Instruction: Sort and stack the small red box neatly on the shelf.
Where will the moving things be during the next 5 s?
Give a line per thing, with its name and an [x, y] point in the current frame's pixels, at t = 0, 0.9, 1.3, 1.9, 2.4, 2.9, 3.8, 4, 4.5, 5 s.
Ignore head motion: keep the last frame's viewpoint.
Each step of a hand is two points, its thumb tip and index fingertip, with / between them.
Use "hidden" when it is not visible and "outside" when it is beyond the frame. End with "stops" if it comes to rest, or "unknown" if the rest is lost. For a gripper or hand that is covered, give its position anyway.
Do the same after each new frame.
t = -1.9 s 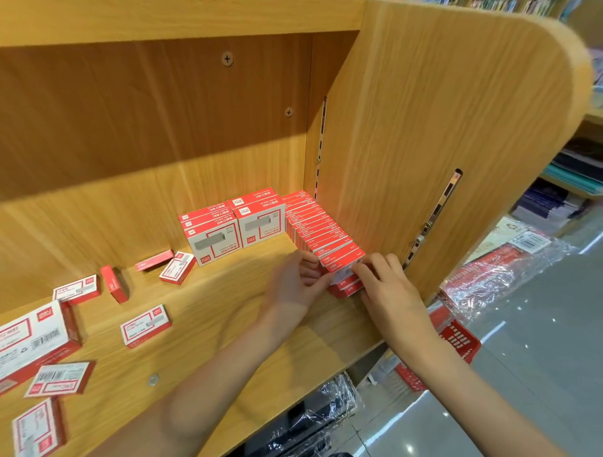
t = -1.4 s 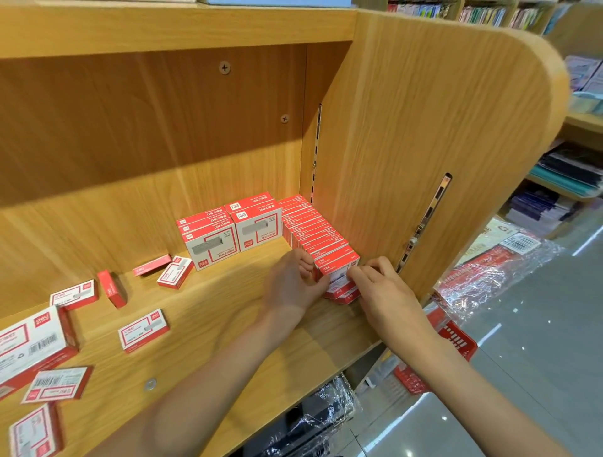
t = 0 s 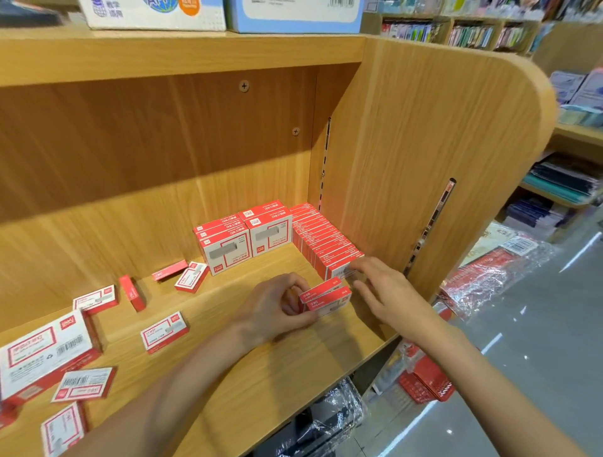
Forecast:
pair of small red staple boxes: [326, 296] [346, 280] stops
large red and white staple box: [47, 355] [47, 355] [47, 355] [47, 355] [47, 355] [47, 355] [54, 351] [59, 349] [92, 312] [239, 274]
small flat red staple box: [164, 332] [164, 332] [164, 332] [164, 332] [164, 332] [146, 337] [131, 351] [127, 354] stops
left hand: [322, 314]/[314, 295] [325, 283]/[321, 274] [327, 275]/[323, 274] [326, 285]/[313, 274] [296, 279]/[300, 270] [54, 393]/[63, 388] [28, 418]/outside [7, 439]/outside [67, 349]/[64, 317] [216, 296]/[214, 274]
right hand: [351, 278]/[341, 259] [364, 308]/[357, 275] [357, 294]/[359, 261] [354, 294]/[358, 269] [351, 282]/[346, 264] [145, 342]/[137, 332] [81, 360]/[67, 326] [64, 375]/[49, 325] [82, 298]/[102, 303] [243, 273]/[231, 256]

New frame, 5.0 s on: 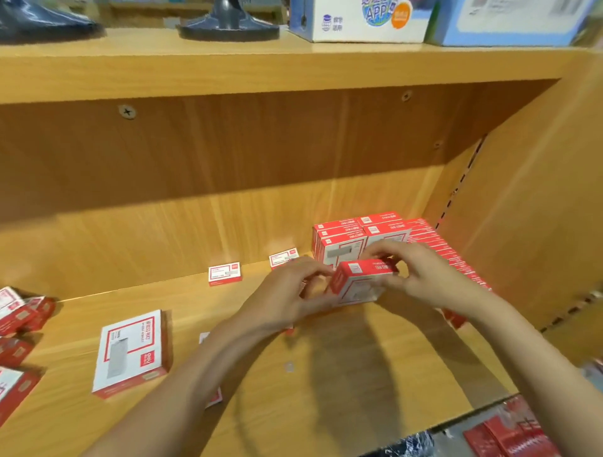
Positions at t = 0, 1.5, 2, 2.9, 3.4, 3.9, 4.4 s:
large red and white staple box: [363, 281] [389, 251] stops
small flat red staple box: [224, 273] [236, 293] [238, 295] [236, 296] [234, 297] [232, 296] hidden
small flat red staple box: [270, 277] [270, 277] [270, 277] [265, 325] [271, 292] [266, 303] [270, 305]
small flat red staple box: [284, 257] [284, 291] [310, 290] [273, 316] [277, 280] [273, 283] [271, 286]
small flat red staple box: hidden hidden [314, 290] [275, 318] [275, 285] [270, 293] [271, 295]
small flat red staple box: [265, 331] [265, 331] [265, 331] [256, 341] [268, 301] [261, 315] [265, 315]
left hand: [342, 297]/[337, 274] [233, 302]/[233, 277] [235, 304]/[230, 293] [234, 305]/[229, 295] [233, 306]/[229, 296] [234, 304]/[229, 295] [265, 294]/[261, 283]
right hand: [368, 281]/[359, 261] [283, 294]/[278, 286] [293, 296]/[314, 281] [252, 349]/[268, 306] [271, 311]/[275, 283] [264, 297]/[265, 274] [274, 286]/[273, 283]

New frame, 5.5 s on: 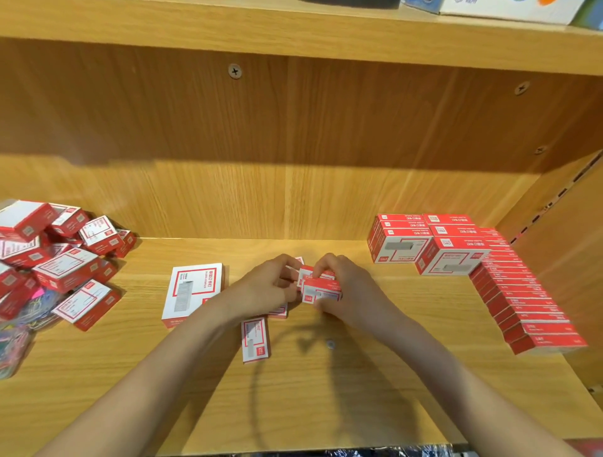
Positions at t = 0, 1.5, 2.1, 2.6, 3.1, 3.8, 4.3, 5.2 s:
small flat red staple box: [298, 261] [298, 261] [298, 261] [298, 261] [285, 268] [276, 306] [328, 309] [362, 267]
small flat red staple box: [319, 283] [337, 285] [358, 245] stops
small flat red staple box: [316, 273] [335, 273] [355, 233] stops
small flat red staple box: [318, 278] [336, 279] [356, 239] stops
small flat red staple box: [321, 292] [338, 294] [359, 253] stops
small flat red staple box: [279, 310] [279, 310] [279, 310] [279, 310] [276, 304] [275, 313] [332, 318] [362, 274]
small flat red staple box: [254, 339] [254, 339] [254, 339] [254, 339] [254, 339] [246, 339] [274, 306] [363, 280]
left hand: [294, 290]/[306, 273] [329, 302]/[324, 267] [352, 256]/[341, 236] [348, 254]/[343, 237] [272, 292]/[270, 273] [254, 361]/[250, 324] [275, 308]/[272, 299] [353, 285]/[351, 260]
right hand: [314, 300]/[314, 275] [350, 305]/[349, 271] [380, 279]/[374, 256] [388, 285]/[383, 261] [296, 277]/[283, 255] [275, 320]/[266, 295] [329, 325]/[328, 299] [365, 287]/[371, 258]

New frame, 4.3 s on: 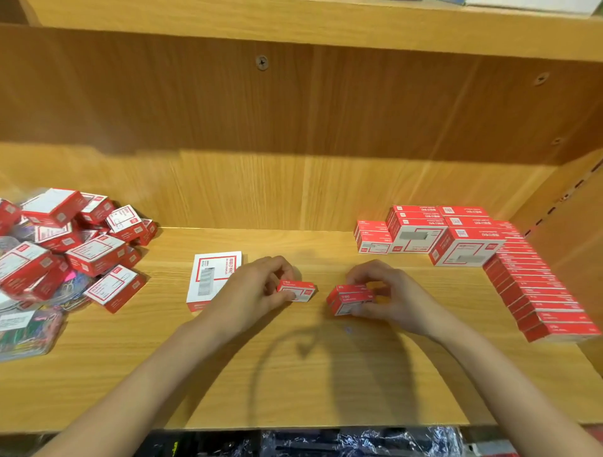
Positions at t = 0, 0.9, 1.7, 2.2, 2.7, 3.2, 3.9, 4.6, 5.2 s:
large red and white staple box: [213, 278] [213, 278] [213, 278] [226, 270] [313, 273] [481, 277] [497, 256] hidden hidden
small flat red staple box: [350, 293] [377, 257] [379, 248] stops
small flat red staple box: [351, 302] [377, 264] [380, 254] stops
small flat red staple box: [296, 290] [380, 269] [383, 259] stops
left hand: [295, 293]/[293, 284] [369, 274]/[367, 250] [377, 267]/[377, 221] [258, 276]/[224, 247] [336, 260]/[296, 254] [425, 267]/[424, 256] [444, 259]/[446, 255] [112, 275]/[122, 260] [21, 275]/[40, 249]
right hand: [347, 310]/[347, 285] [381, 277]/[387, 249] [384, 265]/[388, 244] [325, 271]/[321, 257] [302, 306]/[317, 270] [484, 288]/[488, 259] [492, 261]/[507, 230] [189, 273]/[184, 237] [170, 252]/[190, 236]

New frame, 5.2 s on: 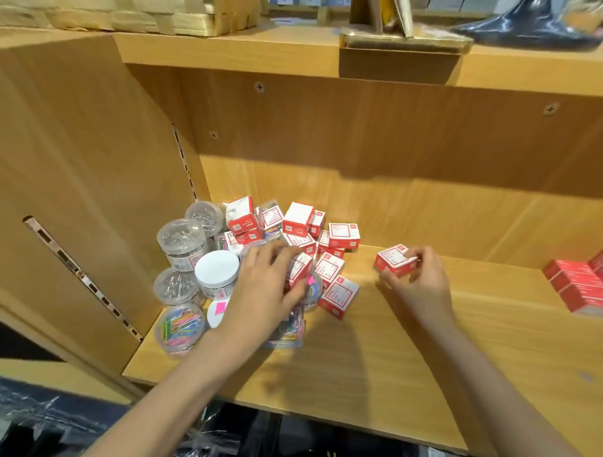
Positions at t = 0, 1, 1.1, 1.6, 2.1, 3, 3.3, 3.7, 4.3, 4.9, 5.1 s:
small red paper clip box: [397, 260] [436, 263] [436, 263] [436, 263] [436, 263] [436, 263] [436, 263] [436, 263] [436, 263] [436, 263] hidden
small red paper clip box: hidden [473, 278] [462, 273] [470, 268] [469, 261] stops
small red paper clip box: [339, 295] [382, 283] [387, 284] [404, 267] [400, 257] [444, 248] stops
small red paper clip box: [328, 269] [328, 269] [328, 269] [328, 269] [328, 269] [328, 269] [330, 260] [339, 274] [356, 278] [446, 281] [446, 274]
small red paper clip box: [344, 235] [344, 235] [344, 235] [344, 235] [344, 235] [344, 235] [344, 235] [337, 237] [390, 268] [502, 272] [502, 272]
small red paper clip box: [331, 248] [331, 248] [331, 248] [331, 248] [331, 248] [331, 248] [331, 248] [333, 249] [386, 283] [477, 283] [477, 284]
left hand: [305, 277]/[297, 254] [400, 292]/[390, 269] [403, 292]/[393, 271] [420, 273]/[418, 247] [408, 268]/[405, 246] [432, 273]/[437, 236] [359, 286]/[350, 273] [342, 306]/[336, 301] [365, 298]/[360, 294] [431, 286]/[444, 279] [434, 284]/[442, 264]
right hand: [378, 269]/[401, 256] [452, 285]/[471, 266] [444, 286]/[459, 263] [469, 280]/[469, 261] [468, 272]/[475, 256] [474, 287]/[483, 263] [435, 275]/[436, 251] [341, 260]/[331, 229] [398, 287]/[384, 262] [504, 295]/[497, 263] [497, 294]/[498, 264]

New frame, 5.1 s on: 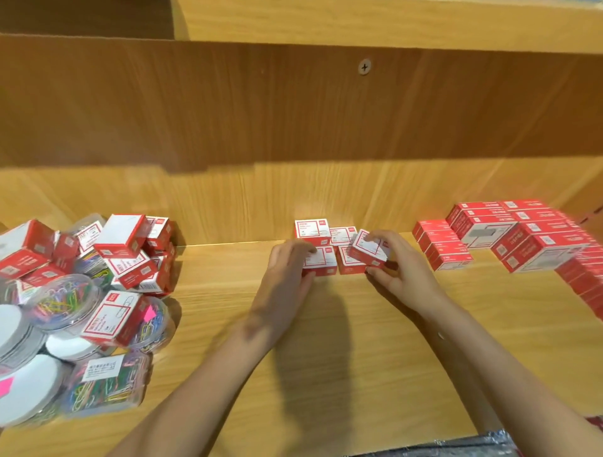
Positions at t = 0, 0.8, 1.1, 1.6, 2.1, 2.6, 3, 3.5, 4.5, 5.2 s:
small red paper clip box: [368, 248] [344, 229] [349, 229] stops
small red paper clip box: [115, 318] [115, 318] [115, 318] [115, 318] [121, 318] [127, 318] [133, 317] [250, 315] [291, 290] [281, 287]
small red paper clip box: [122, 235] [122, 235] [122, 235] [122, 235] [122, 235] [121, 242] [159, 247] [299, 298] [348, 304] [354, 291]
left hand: [307, 274]/[311, 251] [317, 269]/[301, 228] [316, 269]/[304, 231] [314, 270]/[301, 234] [147, 282]/[141, 266] [127, 339]/[119, 322] [130, 338]/[128, 319] [253, 328]/[255, 297] [305, 299]/[298, 268] [289, 301]/[289, 263]
right hand: [369, 270]/[365, 240] [366, 245]/[358, 228] [363, 262]/[366, 247] [364, 258]/[365, 242] [247, 268]/[233, 249] [101, 273]/[97, 225] [145, 269]/[127, 234] [288, 319]/[286, 283] [350, 324]/[347, 295] [353, 312]/[342, 267]

